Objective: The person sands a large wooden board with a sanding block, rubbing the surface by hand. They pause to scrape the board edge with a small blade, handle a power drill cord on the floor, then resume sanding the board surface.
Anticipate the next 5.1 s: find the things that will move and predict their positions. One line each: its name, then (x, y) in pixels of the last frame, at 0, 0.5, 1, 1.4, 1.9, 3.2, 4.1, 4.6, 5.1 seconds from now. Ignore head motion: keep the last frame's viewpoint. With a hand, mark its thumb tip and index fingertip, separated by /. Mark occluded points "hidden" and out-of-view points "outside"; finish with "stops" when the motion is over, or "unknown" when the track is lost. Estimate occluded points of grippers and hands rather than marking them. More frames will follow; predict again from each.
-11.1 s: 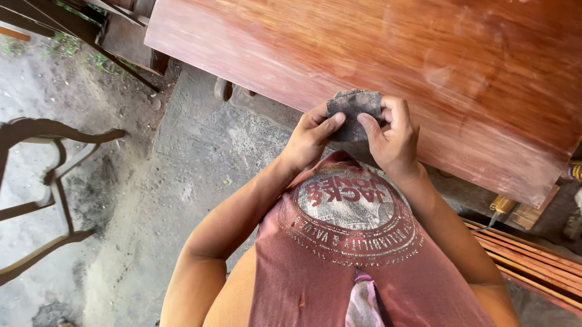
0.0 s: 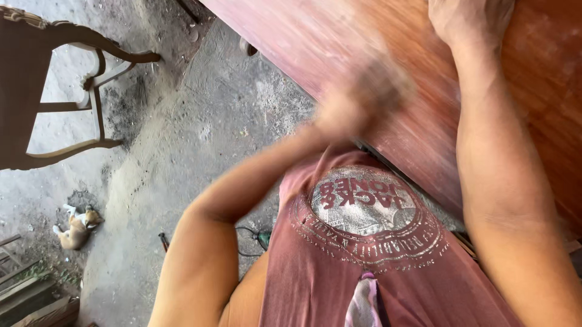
folded sandpaper pad: (387, 82) (381, 57) (303, 25) outside outside outside outside stops
left hand: (380, 103)/(397, 84) (368, 92)/(390, 65) outside (247, 27)/(258, 28) outside outside (388, 139)/(418, 125) (533, 203)/(559, 171) (530, 192)/(543, 165)

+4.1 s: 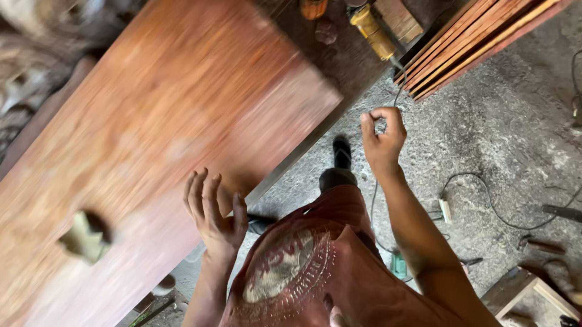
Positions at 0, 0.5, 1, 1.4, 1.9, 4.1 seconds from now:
small knife with dark handle: hidden hidden hidden (380, 152) (356, 267) (343, 305)
left hand: (238, 192)/(220, 175) (299, 77)/(273, 60) (292, 77)/(271, 68) (313, 104)/(300, 66) (319, 241)/(331, 218) (358, 253)/(369, 249)

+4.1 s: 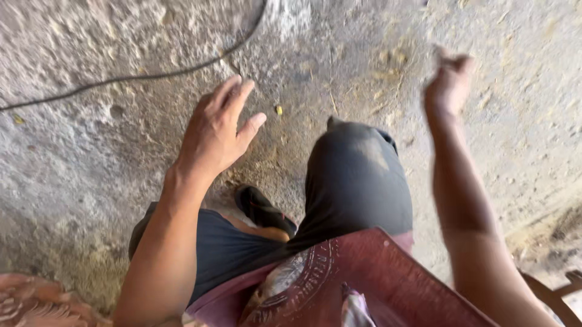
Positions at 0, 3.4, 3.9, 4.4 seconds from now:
left hand: (261, 118)/(246, 82) outside (164, 282)/outside outside

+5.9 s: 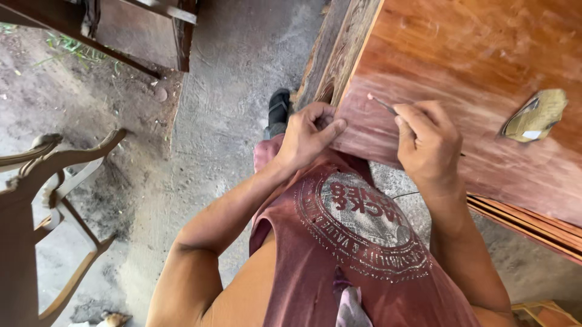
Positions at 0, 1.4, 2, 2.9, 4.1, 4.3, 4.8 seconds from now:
small knife with dark handle: (407, 120) (412, 100) (420, 114) (411, 118) (407, 117) (419, 117) (406, 119)
left hand: (343, 123)/(337, 119) (351, 127)/(344, 123) (349, 127)/(344, 123) (348, 125)/(343, 121) (354, 130)/(348, 125) stops
right hand: (401, 117)/(400, 106) (418, 108)/(407, 93) (400, 111)/(394, 97) (394, 111)/(390, 98) (390, 112)/(384, 97) (393, 110)/(388, 95) (389, 113)/(384, 101)

